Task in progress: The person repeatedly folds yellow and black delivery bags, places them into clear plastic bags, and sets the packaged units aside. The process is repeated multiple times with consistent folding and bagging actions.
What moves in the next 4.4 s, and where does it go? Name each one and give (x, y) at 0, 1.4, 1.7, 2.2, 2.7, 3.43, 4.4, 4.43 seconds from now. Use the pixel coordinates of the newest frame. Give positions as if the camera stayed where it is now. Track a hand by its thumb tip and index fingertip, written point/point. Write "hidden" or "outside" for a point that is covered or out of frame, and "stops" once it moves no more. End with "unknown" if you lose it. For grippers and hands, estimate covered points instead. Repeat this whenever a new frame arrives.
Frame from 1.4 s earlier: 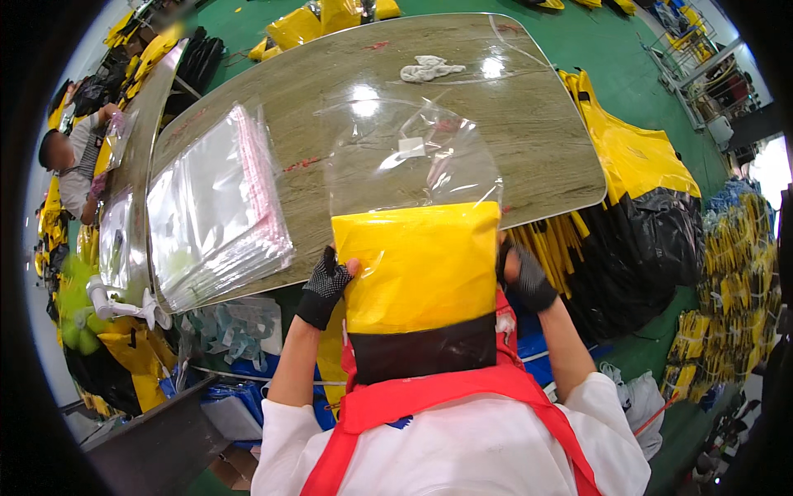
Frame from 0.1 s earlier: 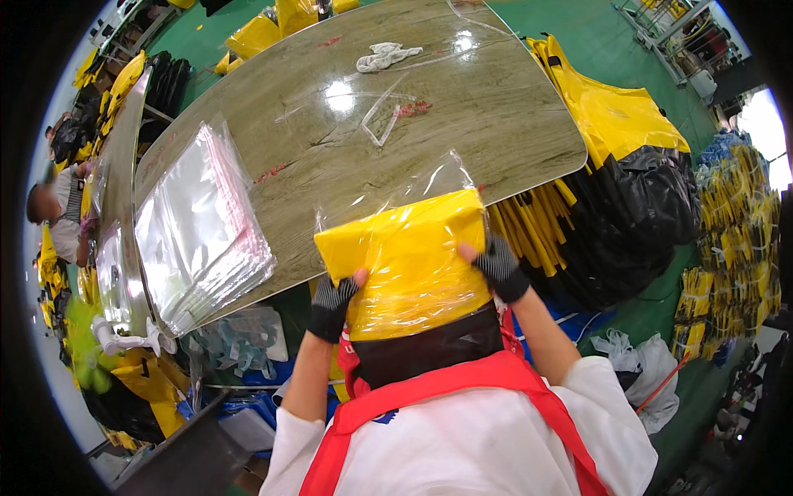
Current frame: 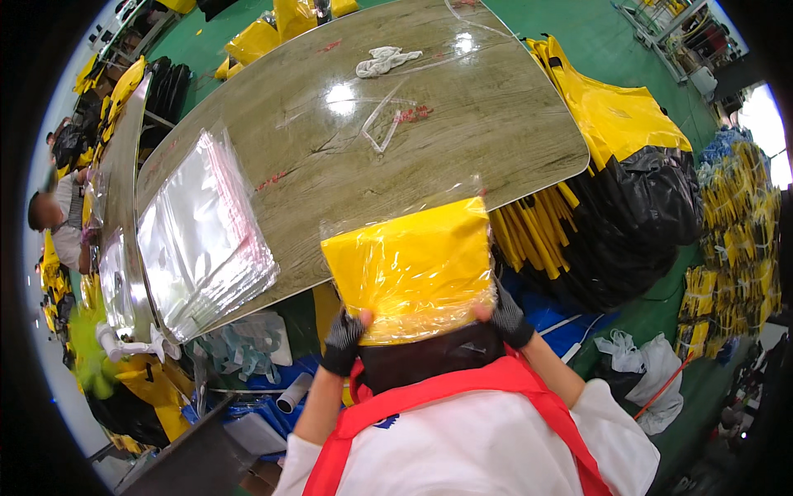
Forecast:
folded yellow and black delivery bag: (415, 285) (415, 83) (416, 178) (410, 152) (380, 183) (401, 255) (387, 245) (389, 244)
clear plastic bag: (409, 264) (393, 66) (416, 178) (405, 156) (380, 188) (393, 230) (381, 217) (384, 215)
thin adhesive backing strip: hidden hidden hidden hidden hidden hidden (468, 6) (505, 3)
left hand: (372, 313)/(368, 292) (461, 246)/(461, 227) (416, 223)/(392, 136) (273, 223)/(278, 145) (231, 229)/(253, 189) (269, 143)/(289, 146) (279, 147)/(300, 146) (277, 147)/(298, 147)
right hand: (470, 312)/(468, 270) (508, 139)/(521, 112) (494, 222)/(511, 145) (539, 99)/(518, 92) (499, 112)/(480, 103) (450, 85)/(450, 81) (381, 35)/(388, 25) (411, 11)/(420, 3)

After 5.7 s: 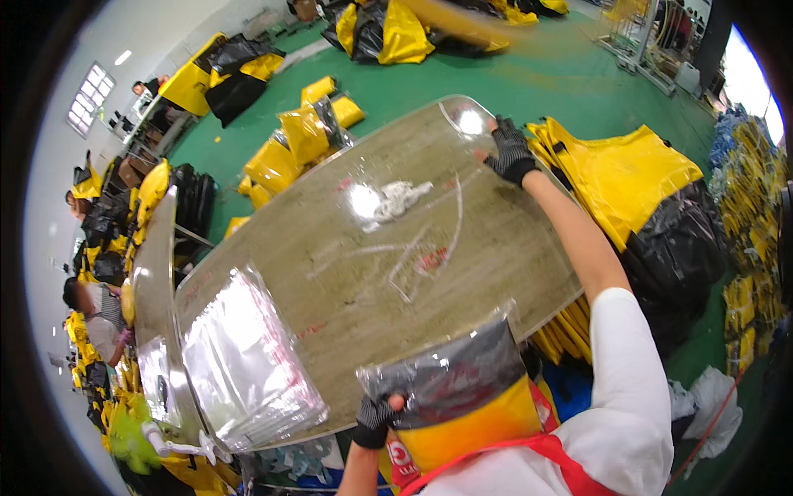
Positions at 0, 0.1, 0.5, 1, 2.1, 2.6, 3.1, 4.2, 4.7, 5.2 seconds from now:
folded yellow and black delivery bag: (452, 394) (449, 391) (276, 270) (305, 142) hidden hidden hidden hidden hidden hidden
clear plastic bag: (450, 388) (446, 385) (273, 269) (305, 142) hidden hidden hidden hidden hidden hidden
yellow and black delivery bag: (644, 198) (644, 198) (644, 198) (644, 198) (483, 284) (461, 282) (389, 304) (409, 299) (421, 290) (419, 289)
left hand: (400, 399)/(395, 376) (393, 405)/(385, 377) (178, 341)/(182, 316) (377, 278)/(360, 259) (356, 249)/(351, 234) (268, 328)/(259, 312) (242, 338)/(230, 332) (398, 308)/(366, 273) (401, 308)/(374, 273) (403, 307)/(375, 272)
right hand: (481, 157)/(497, 123) (475, 125)/(494, 103) (443, 366)/(430, 338) (607, 320)/(610, 318) (463, 443)/(456, 429) (655, 280)/(642, 269) (537, 251)/(535, 223) (545, 242)/(563, 237) (537, 222)/(550, 213) (482, 244)/(476, 225)

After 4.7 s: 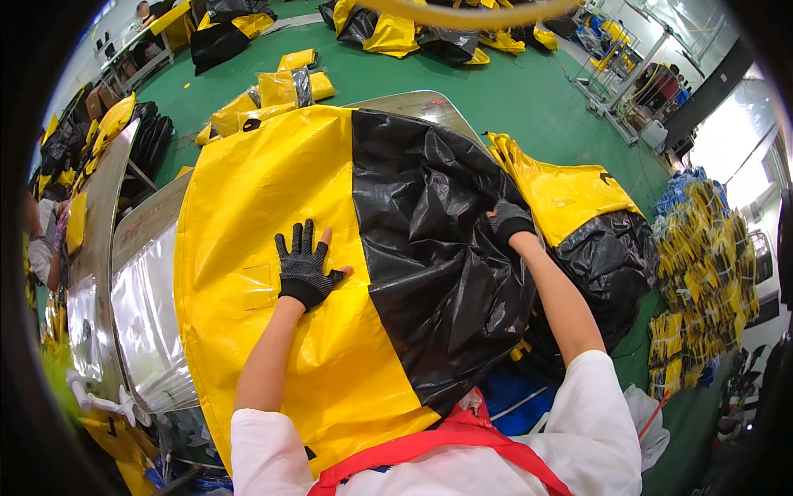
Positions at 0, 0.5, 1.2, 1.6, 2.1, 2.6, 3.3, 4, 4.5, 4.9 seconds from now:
yellow and black delivery bag: (353, 267) (353, 263) (349, 270) (350, 270) (352, 275) (348, 252) (361, 324) (379, 316) (381, 311) (365, 288)
right hand: (478, 212)/(491, 207) (429, 216)/(425, 198) (484, 225)/(501, 215) (539, 194)/(544, 185) (466, 150)/(471, 132) (391, 98)/(397, 89) (488, 321)/(466, 315) (476, 282)/(481, 237) (473, 351)/(468, 339) (430, 238)/(434, 233)

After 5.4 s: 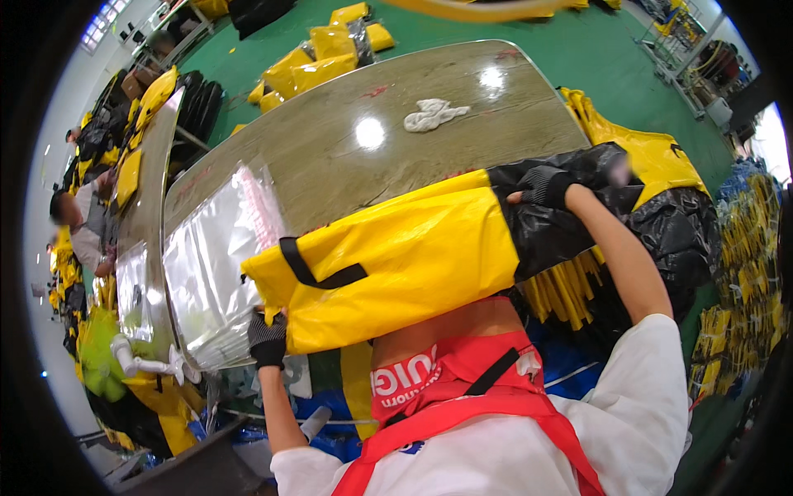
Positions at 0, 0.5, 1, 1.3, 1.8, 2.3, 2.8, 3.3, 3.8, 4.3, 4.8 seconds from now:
yellow and black delivery bag: (440, 246) (462, 236) (458, 239) (436, 264) (390, 288) (384, 296) (467, 263) (464, 284) (489, 214) (473, 232) (506, 269)
clear plastic bag: hidden hidden hidden hidden hidden hidden hidden hidden (227, 279) (229, 278) (358, 264)
left hand: (272, 310)/(258, 303) (399, 263)/(380, 221) (530, 216)/(520, 182) (521, 235)/(512, 199) (295, 332)/(264, 325) (332, 348)/(322, 316) (500, 245)/(512, 207) (472, 232)/(482, 211) (445, 269)/(432, 244) (249, 254)/(237, 236) (389, 271)/(392, 248)
right hand: (510, 201)/(525, 198) (577, 205)/(572, 178) (627, 208)/(632, 198) (549, 251)/(551, 219) (408, 315)/(411, 269) (394, 291)/(382, 265) (462, 303)/(445, 293) (513, 300)/(512, 261) (535, 264)/(534, 239) (536, 248)/(524, 234) (573, 253)/(556, 237)

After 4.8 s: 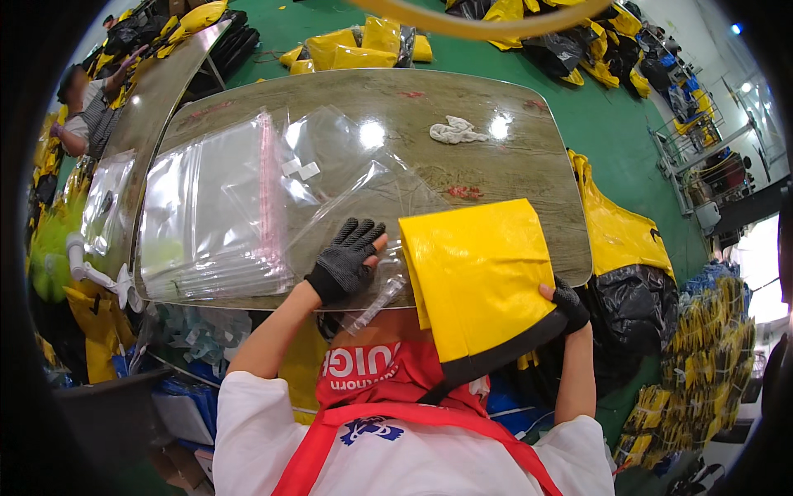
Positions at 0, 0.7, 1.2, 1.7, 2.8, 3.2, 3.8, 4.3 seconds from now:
yellow and black delivery bag: (481, 285) (393, 338) (394, 335) (397, 335) (394, 333) (395, 333) (394, 343) (415, 342)
clear plastic bag: (365, 229) (369, 237) (416, 200) (424, 201) (429, 200) (436, 198) (430, 234) (452, 249)
left hand: (373, 256)/(382, 236) (355, 297)/(374, 274) (354, 296)/(368, 264) (359, 292)/(367, 260) (353, 293)/(350, 256) (344, 296)/(348, 267) (353, 354)/(347, 321) (400, 340)/(398, 299)
right hand: (546, 285)/(532, 269) (468, 302)/(464, 289) (464, 256)/(455, 253) (460, 252)/(453, 254) (458, 288)/(467, 291) (473, 307)/(472, 307) (443, 381)/(458, 326) (421, 371)/(427, 322)

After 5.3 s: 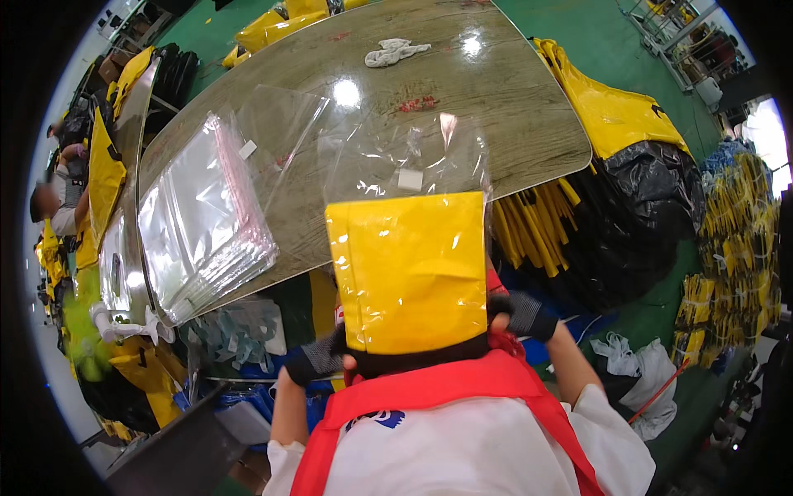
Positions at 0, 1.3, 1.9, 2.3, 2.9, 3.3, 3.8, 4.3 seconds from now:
yellow and black delivery bag: (411, 279) (420, 104) (429, 171) (405, 141) (451, 174) (386, 264) (378, 257) (382, 247)
clear plastic bag: (409, 229) (382, 100) (429, 171) (405, 144) (417, 130) (375, 230) (373, 216) (381, 214)
thin adhesive backing strip: hidden hidden hidden hidden hidden hidden (326, 104) (474, 24)
left hand: (362, 342)/(362, 303) (467, 277)/(476, 213) (420, 204)/(373, 112) (313, 162)/(291, 125) (63, 322)/(81, 178) (260, 165)/(277, 154) (262, 147)/(286, 140) (265, 131)/(286, 129)
right hand: (477, 301)/(472, 282) (533, 185)/(525, 143) (493, 213)/(526, 104) (535, 99)/(522, 98) (729, 71)/(688, 59) (427, 91)/(429, 96) (310, 119)/(311, 105) outside

